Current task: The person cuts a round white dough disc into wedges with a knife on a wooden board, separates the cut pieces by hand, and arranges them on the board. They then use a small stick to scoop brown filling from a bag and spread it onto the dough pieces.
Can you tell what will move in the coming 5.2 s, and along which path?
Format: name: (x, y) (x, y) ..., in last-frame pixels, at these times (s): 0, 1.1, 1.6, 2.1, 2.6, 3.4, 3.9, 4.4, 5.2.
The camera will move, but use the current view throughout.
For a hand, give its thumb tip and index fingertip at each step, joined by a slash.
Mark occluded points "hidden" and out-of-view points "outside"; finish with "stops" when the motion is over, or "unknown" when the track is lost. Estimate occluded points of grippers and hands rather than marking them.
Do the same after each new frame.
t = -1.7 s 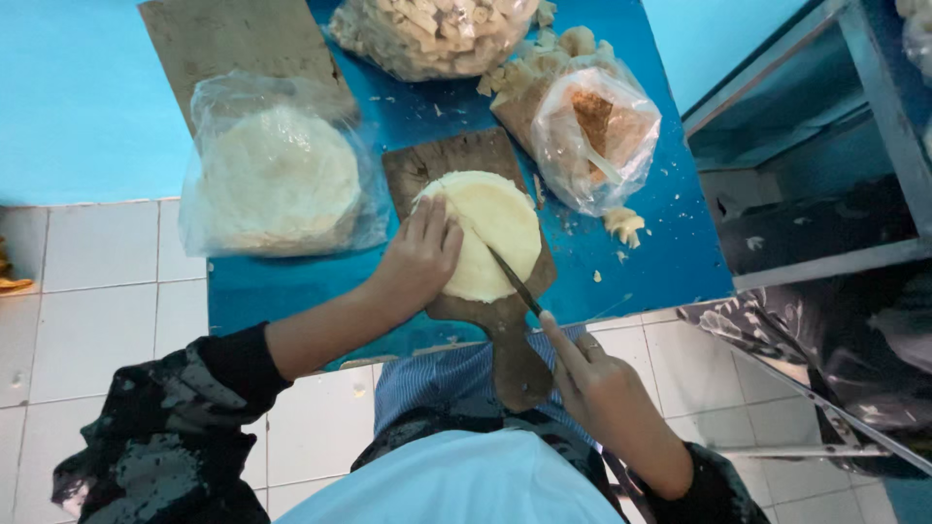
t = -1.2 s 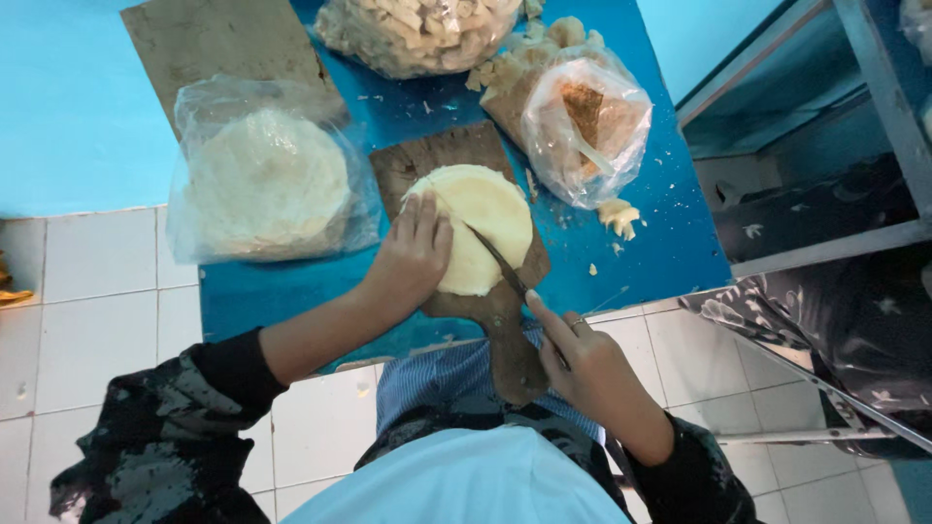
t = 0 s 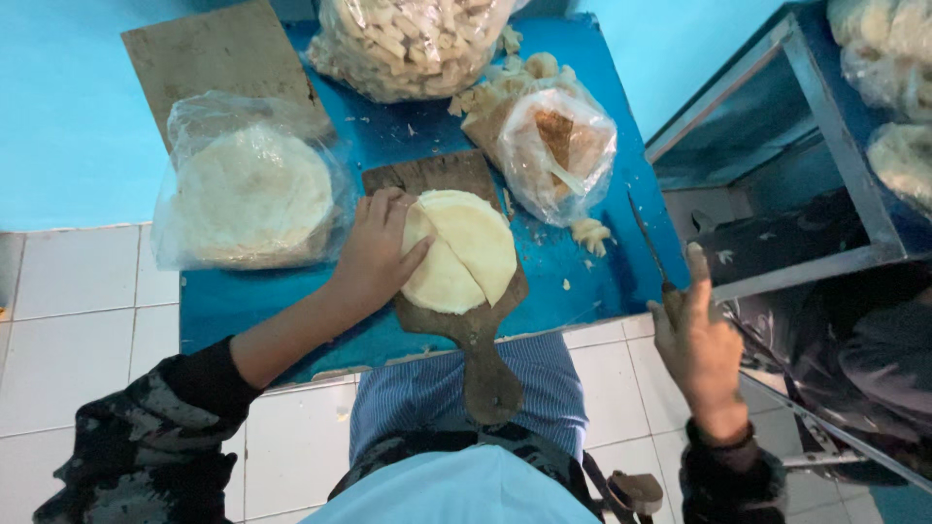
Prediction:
stack of white dough sheets: (456, 252) (453, 256) (471, 297) (455, 270) (454, 267) (455, 277) (454, 277) (455, 272) (459, 265)
left hand: (428, 244)/(411, 198) (432, 236)/(428, 187) (462, 299)/(458, 268) (433, 242)/(435, 232) (432, 250)/(424, 194) (447, 239)/(455, 234) (460, 221)/(468, 212) (455, 211)/(466, 204) (461, 227)/(457, 212)
right hand: (653, 307)/(699, 255) (455, 237)/(405, 157) (513, 292)/(444, 196) (457, 245)/(409, 169) (625, 317)/(633, 267) (496, 332)/(486, 279) (507, 301)/(512, 247) (534, 250)/(549, 198) (546, 184)/(576, 125)

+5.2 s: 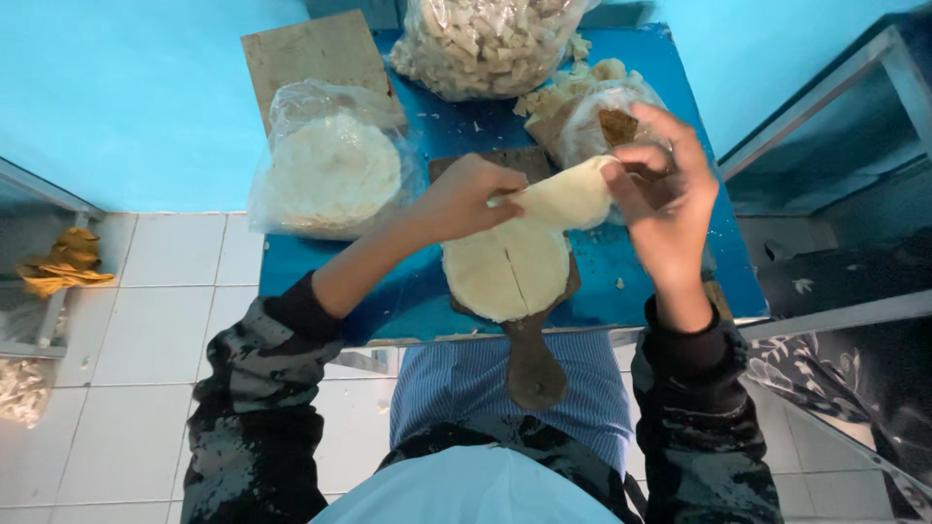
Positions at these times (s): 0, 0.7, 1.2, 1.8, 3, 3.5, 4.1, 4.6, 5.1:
knife with wooden handle: (714, 284) (714, 284) (705, 263) (534, 285) (522, 293) (530, 323) (749, 330) (701, 267) (702, 278)
stack of white dough sheets: (513, 250) (507, 259) (511, 258) (516, 258) (513, 262) (515, 262) (512, 266) (508, 269) (504, 271)
left hand: (518, 215)/(515, 200) (489, 198)/(518, 186) (500, 234)/(490, 199) (493, 230)/(486, 202) (489, 223)/(482, 206) (494, 235)/(488, 205) (494, 240)/(489, 214) (491, 251)/(486, 217) (488, 246)/(493, 213)
right hand: (606, 171)/(640, 112) (616, 294)/(608, 257) (712, 293)/(731, 254) (560, 335)/(556, 282) (547, 351)/(543, 298) (566, 395)/(553, 329) (759, 398)/(775, 348) (676, 295)/(707, 261) (519, 255)/(499, 183)

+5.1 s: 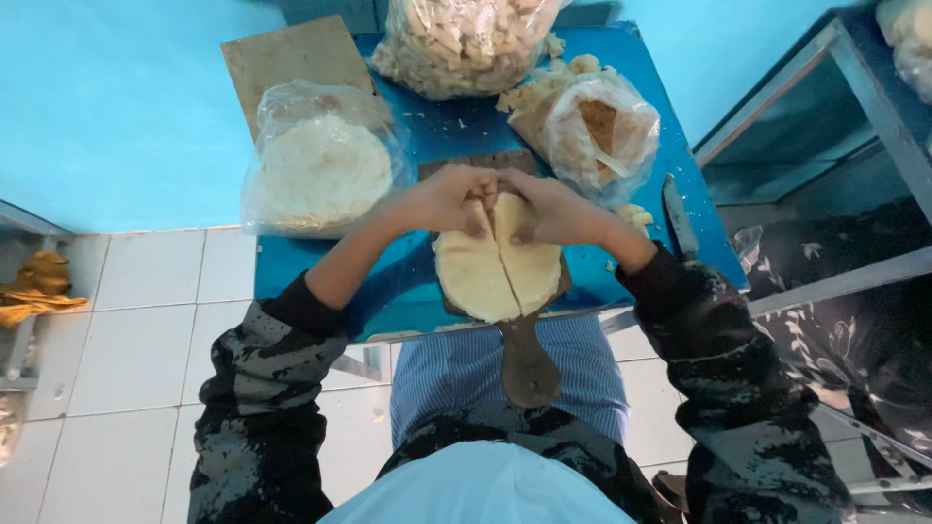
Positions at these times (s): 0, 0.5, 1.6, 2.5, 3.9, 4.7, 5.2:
stack of white dough sheets: (498, 261) (468, 272) (512, 230) (494, 237) stops
left hand: (480, 238)/(483, 205) (472, 235)/(485, 203) (479, 235)/(478, 214) (458, 250)/(466, 233) (460, 227)/(449, 213) (474, 222)/(464, 218) (472, 223)/(459, 216)
right hand: (512, 244)/(488, 176) (603, 267)/(604, 172) (551, 209)/(564, 152) (524, 270)/(518, 217) (531, 247)/(532, 219) (482, 259)/(498, 195) (494, 247)/(502, 195)

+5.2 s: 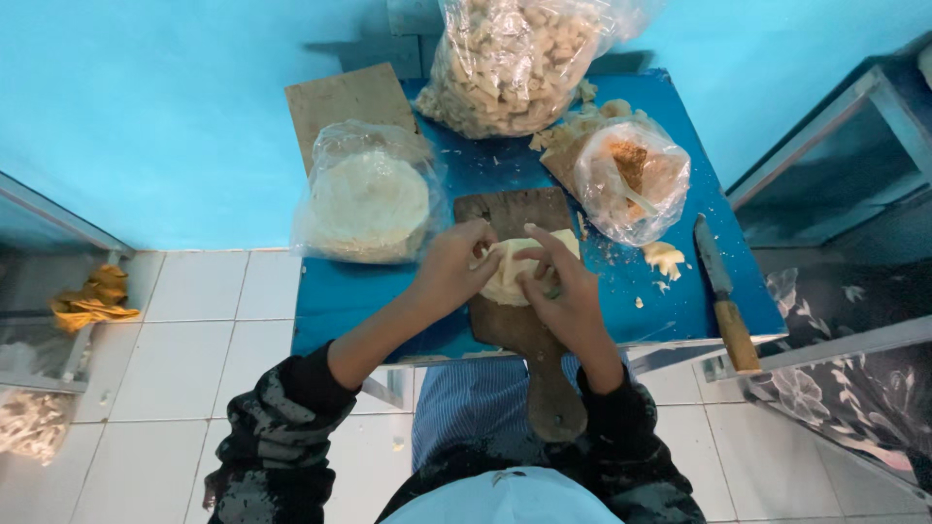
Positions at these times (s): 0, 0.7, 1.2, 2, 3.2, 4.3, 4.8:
knife with wooden handle: (722, 294) (722, 294) (722, 294) (722, 294) (722, 294) (760, 284) (516, 300)
left hand: (502, 254)/(490, 247) (491, 267)/(507, 246) (494, 232)/(488, 225) (502, 267)/(504, 236) (523, 303)/(523, 236) (539, 343)/(537, 260) (554, 344)/(520, 272)
right hand: (523, 278)/(533, 229) (557, 257)/(571, 222) (544, 269)/(558, 231) (555, 270)/(579, 226) (686, 278)/(719, 245) (759, 326)/(792, 285) (566, 361)/(572, 303)

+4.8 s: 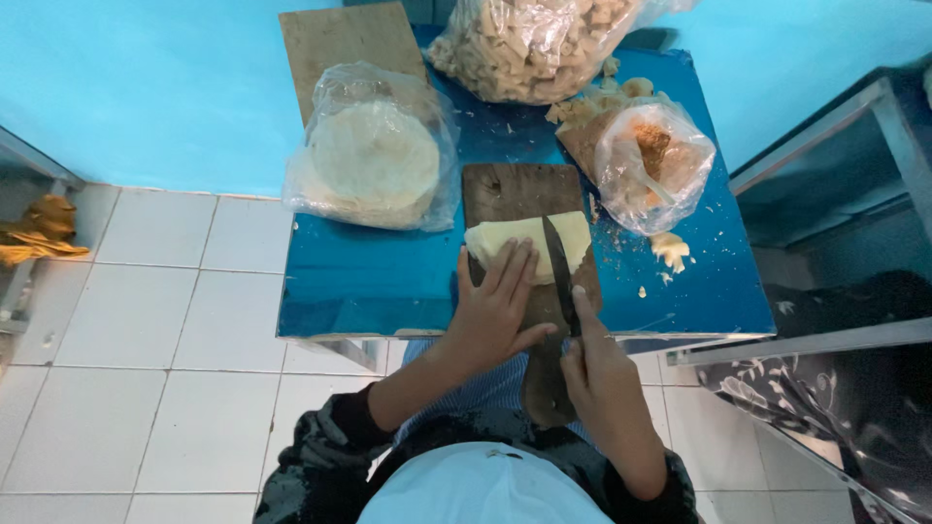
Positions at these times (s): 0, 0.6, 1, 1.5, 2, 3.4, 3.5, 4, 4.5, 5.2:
knife with wooden handle: (564, 288) (549, 283) (549, 280) (546, 280) (543, 278) (557, 268) (572, 283) (570, 282) (564, 275) (561, 275)
left hand: (558, 327)/(532, 251) (554, 323)/(533, 253) (550, 303)/(532, 248) (551, 297)/(535, 256) (548, 296)/(534, 262) (538, 296)/(531, 267) (535, 300)/(530, 268) (537, 300)/(531, 265) (535, 303)/(533, 268) (534, 295)/(533, 260)
right hand: (571, 346)/(584, 289) (558, 342)/(572, 282) (562, 335)/(570, 273) (585, 282)/(581, 264) (577, 275)/(579, 274) (554, 293)/(567, 280) (563, 302)/(580, 287) (577, 310)/(576, 277) (563, 307)/(560, 269) (577, 335)/(571, 276)

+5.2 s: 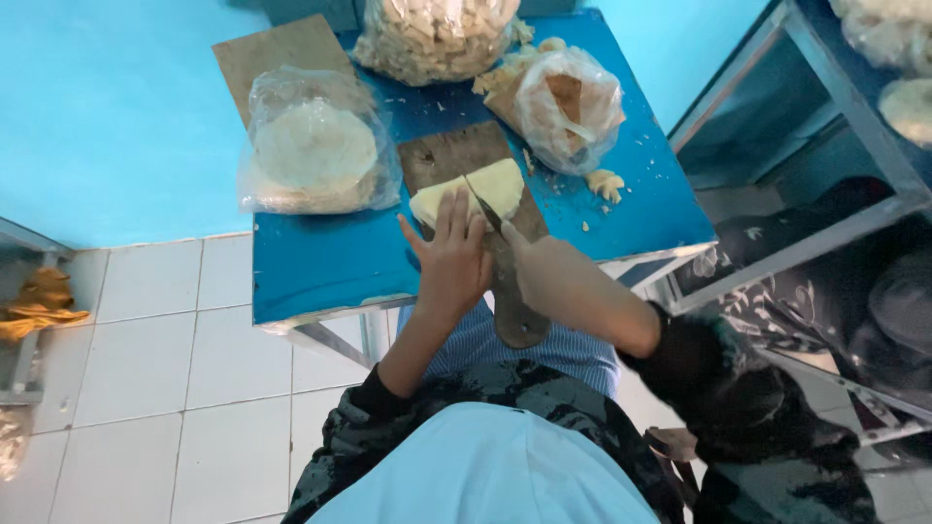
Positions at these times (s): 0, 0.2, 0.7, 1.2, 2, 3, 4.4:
knife with wooden handle: (491, 215) (484, 208) (485, 212) (492, 226) (655, 281) (652, 187) (652, 187)
stack of white dough sheets: (466, 198) (466, 198) (466, 198) (466, 198) (466, 198) (460, 209) (438, 167)
wedge of white dough sheets: hidden hidden hidden hidden hidden (490, 195) (584, 191)
left hand: (485, 249)/(478, 217) (488, 249)/(478, 215) (488, 249)/(478, 219) (489, 246)/(475, 208) (483, 241)/(470, 217) (466, 220)/(441, 182) (442, 150)/(441, 149)
right hand: (529, 275)/(514, 224) (512, 265)/(504, 216) (509, 265)/(502, 214) (518, 283)/(507, 227) (670, 322)/(677, 244) (499, 213)/(464, 142) (596, 204)/(593, 104)

